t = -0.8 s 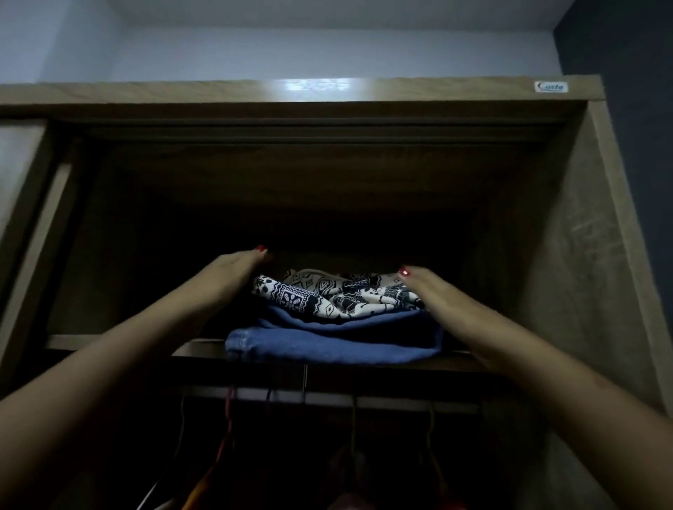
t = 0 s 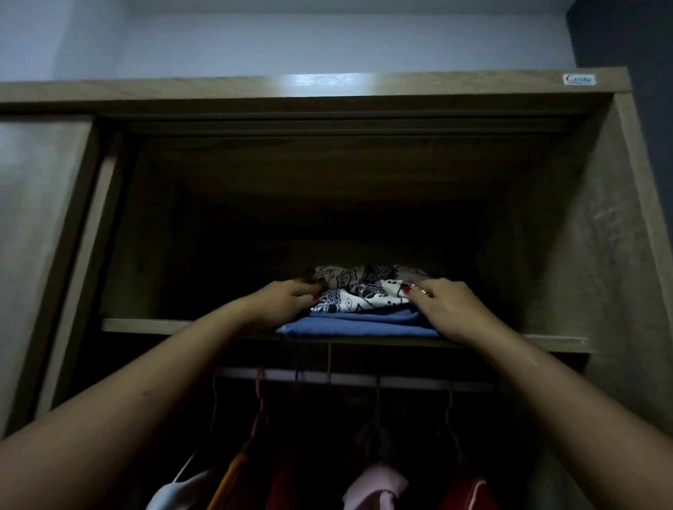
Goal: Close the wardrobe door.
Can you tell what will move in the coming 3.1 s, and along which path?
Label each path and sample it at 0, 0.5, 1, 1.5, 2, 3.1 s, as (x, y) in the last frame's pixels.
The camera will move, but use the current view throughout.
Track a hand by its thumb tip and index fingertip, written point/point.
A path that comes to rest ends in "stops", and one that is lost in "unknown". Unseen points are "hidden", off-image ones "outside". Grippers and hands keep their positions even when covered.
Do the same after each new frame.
stack of folded blue jeans and patterned shorts: (360, 305) (319, 322) hidden hidden hidden hidden
wooden sliding wardrobe door: (36, 242) (36, 242) outside outside outside outside
left hand: (318, 294)/(325, 282) outside outside outside outside outside
right hand: (406, 287)/(408, 307) (148, 505)/(140, 471) outside outside outside outside

